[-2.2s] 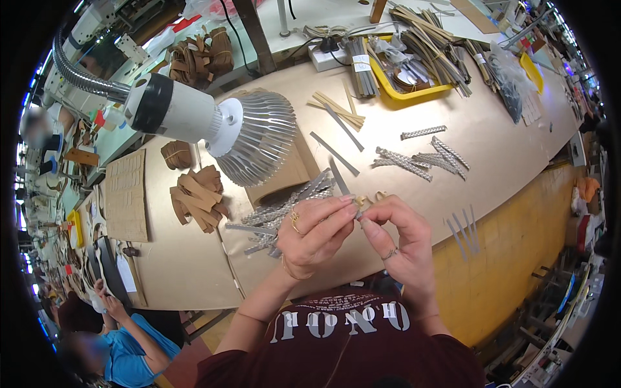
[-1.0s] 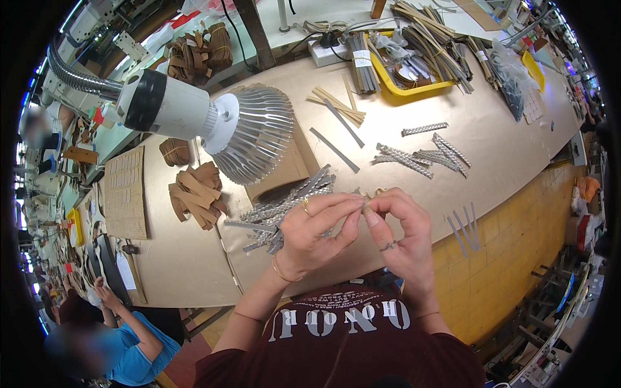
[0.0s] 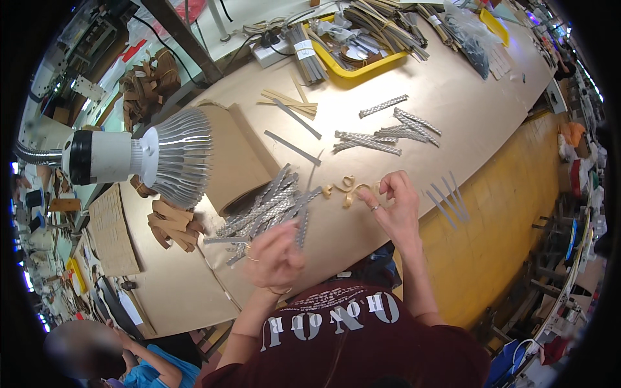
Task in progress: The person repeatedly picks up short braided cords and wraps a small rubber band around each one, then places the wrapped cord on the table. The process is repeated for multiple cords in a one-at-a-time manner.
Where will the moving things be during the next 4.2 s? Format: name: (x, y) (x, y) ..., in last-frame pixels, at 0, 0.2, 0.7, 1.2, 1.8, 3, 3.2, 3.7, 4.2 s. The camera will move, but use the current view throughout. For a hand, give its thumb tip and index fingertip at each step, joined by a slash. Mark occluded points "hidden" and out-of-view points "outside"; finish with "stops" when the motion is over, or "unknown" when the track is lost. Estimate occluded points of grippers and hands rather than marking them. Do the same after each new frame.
gray strip with tan backing: (310, 189) (350, 199) (368, 211) (430, 192) (460, 192) stops
gray strip with tan backing: (292, 147) (292, 147) (292, 147) (292, 147) (292, 147) (295, 147) (295, 190) (301, 202) (291, 200)
left hand: (291, 239)/(288, 228) (342, 253)/(343, 242) (376, 251)/(382, 242) (375, 252)/(384, 241) (363, 253)/(369, 239) (344, 240)/(346, 227) (284, 203)/(290, 190) (292, 209)/(286, 197) (308, 219)/(313, 207)
right hand: (361, 193)/(377, 190) (360, 203)/(362, 201) (371, 210)/(366, 205) (426, 188)/(419, 187) (458, 179)/(471, 183) (328, 174)/(331, 174) (337, 210)/(340, 210) (340, 206)/(340, 202) (324, 218)/(322, 208)

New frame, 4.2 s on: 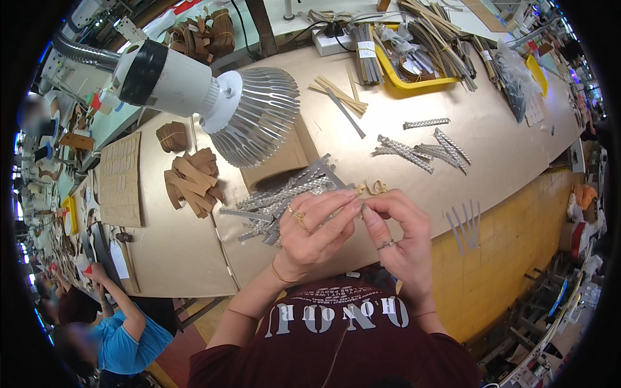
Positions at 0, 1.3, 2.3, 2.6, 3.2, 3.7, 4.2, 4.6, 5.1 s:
gray strip with tan backing: (343, 187) (363, 196) (349, 183) (394, 211) (401, 222) (489, 217) (483, 218) (489, 221) (489, 221)
left hand: (344, 212)/(357, 200) (350, 211)/(355, 195) (339, 253)/(343, 249) (380, 256)/(387, 249) (388, 257)/(397, 250) (374, 258)/(383, 249) (371, 258)/(379, 247) (377, 257)/(383, 247) (375, 250)/(382, 242)
right hand: (364, 213)/(364, 203) (365, 209)/(366, 205) (387, 194)/(394, 190) (391, 202)/(388, 198) (401, 211)/(391, 209) (490, 204)/(480, 216) (483, 203)/(478, 220) (460, 173)/(466, 170) (367, 139)/(367, 138)

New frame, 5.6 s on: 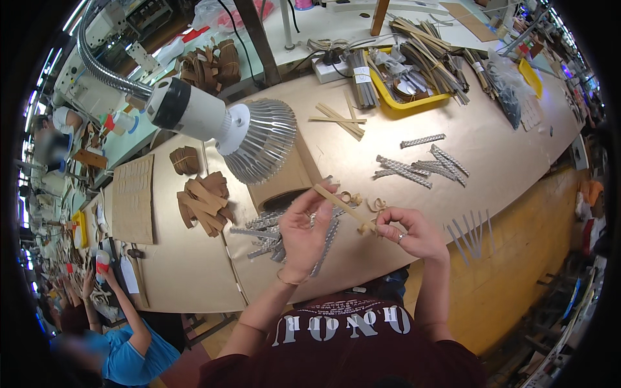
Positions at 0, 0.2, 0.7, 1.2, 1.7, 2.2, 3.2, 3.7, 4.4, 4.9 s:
gray strip with tan backing: (344, 207) (354, 209) (345, 186) (344, 189) (368, 208) (263, 256) (438, 227) (505, 215) (494, 220) (494, 220)
left hand: (332, 207)/(332, 188) (335, 205)/(334, 191) (352, 225)/(361, 217) (352, 229)/(361, 216) (354, 227)/(360, 213) (252, 267)/(252, 257) (390, 272)/(402, 259) (378, 273)/(388, 261) (383, 273)/(390, 261) (384, 272)/(391, 262)
right hand: (378, 229)/(378, 229) (378, 223)/(379, 220) (369, 229)/(370, 224) (372, 227)/(372, 221) (370, 224)/(370, 221) (386, 210)/(389, 210) (431, 214)/(423, 211) (492, 210)/(509, 198) (388, 147)/(392, 138) (347, 127)/(351, 125)

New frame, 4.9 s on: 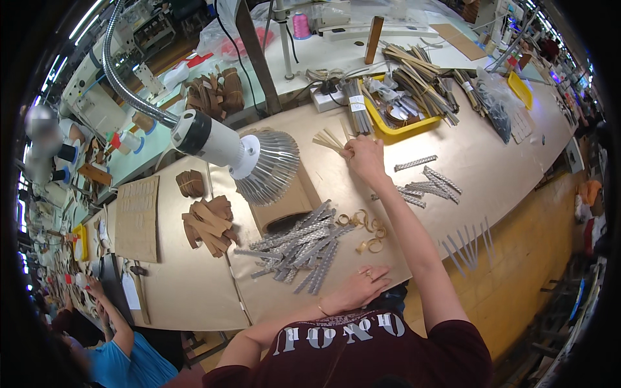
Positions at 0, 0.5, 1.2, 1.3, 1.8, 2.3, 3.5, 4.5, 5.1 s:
gray strip with tan backing: (335, 145) (347, 213) (349, 219) (349, 217) (357, 218) (366, 228) (363, 245) (433, 267) (438, 263)
left hand: (382, 289)/(389, 280) (337, 231)/(335, 216) (352, 238)/(357, 228) (353, 240)/(358, 229) (355, 242)/(362, 229) (358, 244)/(362, 230) (345, 276)/(346, 271) (395, 296)/(404, 282) (395, 295)/(407, 274)
right hand: (344, 153)/(347, 151) (362, 224)/(363, 224) (366, 240)/(366, 233) (368, 240)/(368, 233) (371, 237)/(372, 234) (369, 239)/(370, 235) (388, 239)/(397, 243) (431, 262)/(425, 268) (436, 262)/(447, 278)

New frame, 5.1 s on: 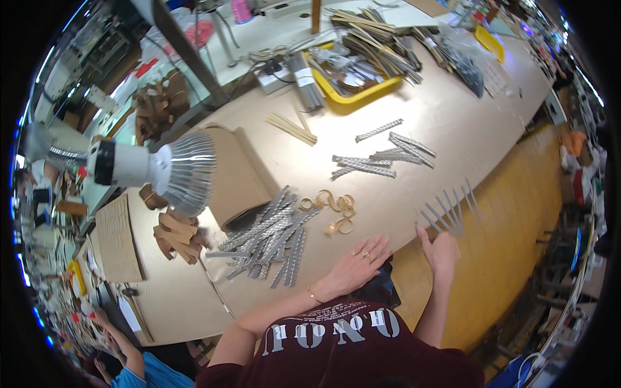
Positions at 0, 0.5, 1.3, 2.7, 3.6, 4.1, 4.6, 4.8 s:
gray strip with tan backing: (302, 119) (302, 119) (290, 130) (282, 188) (306, 208) (223, 222) (328, 213) (347, 215)
left hand: (379, 273)/(388, 250) (376, 271)/(386, 250) (378, 272)/(388, 255) (304, 219)/(301, 206) (304, 221)/(303, 206) (185, 250)/(192, 235) (336, 270)/(336, 262) (348, 265)/(353, 258)
right hand: (419, 232)/(434, 247) (338, 145)/(347, 140) (301, 132)/(302, 128) (317, 225)/(316, 215) (317, 220)/(316, 214) (357, 205)/(359, 204) (348, 208)/(363, 204) (348, 215)/(357, 217)

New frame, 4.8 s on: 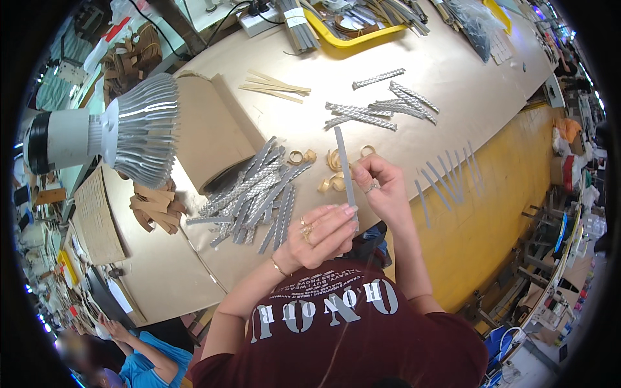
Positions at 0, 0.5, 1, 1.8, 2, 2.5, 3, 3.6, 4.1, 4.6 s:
gray strip with tan backing: (345, 173) (357, 184) (404, 191) (410, 202) stops
gray strip with tan backing: (271, 93) (271, 93) (271, 93) (271, 93) (271, 93) (271, 93) (268, 93) (267, 94) (287, 122) (280, 135)
gray strip with tan backing: (277, 81) (277, 81) (277, 81) (277, 81) (277, 81) (277, 81) (271, 81) (292, 67) stops
left hand: (345, 229)/(352, 222) (353, 238)/(360, 232) (377, 233)/(390, 219) (349, 201)/(350, 170) (342, 214)/(344, 184) (325, 204)/(326, 179) (327, 217)/(328, 200) (329, 204)/(331, 186) (275, 158)/(266, 136) (278, 148)/(272, 135)
right hand: (345, 171)/(354, 173) (345, 173)/(359, 162) (400, 191)/(389, 200) (418, 186)/(429, 188) (409, 177)/(422, 171) (392, 159)/(400, 149) (295, 95)/(302, 93) (282, 100)/(287, 85) (292, 125)/(292, 131) (314, 128)/(318, 116)

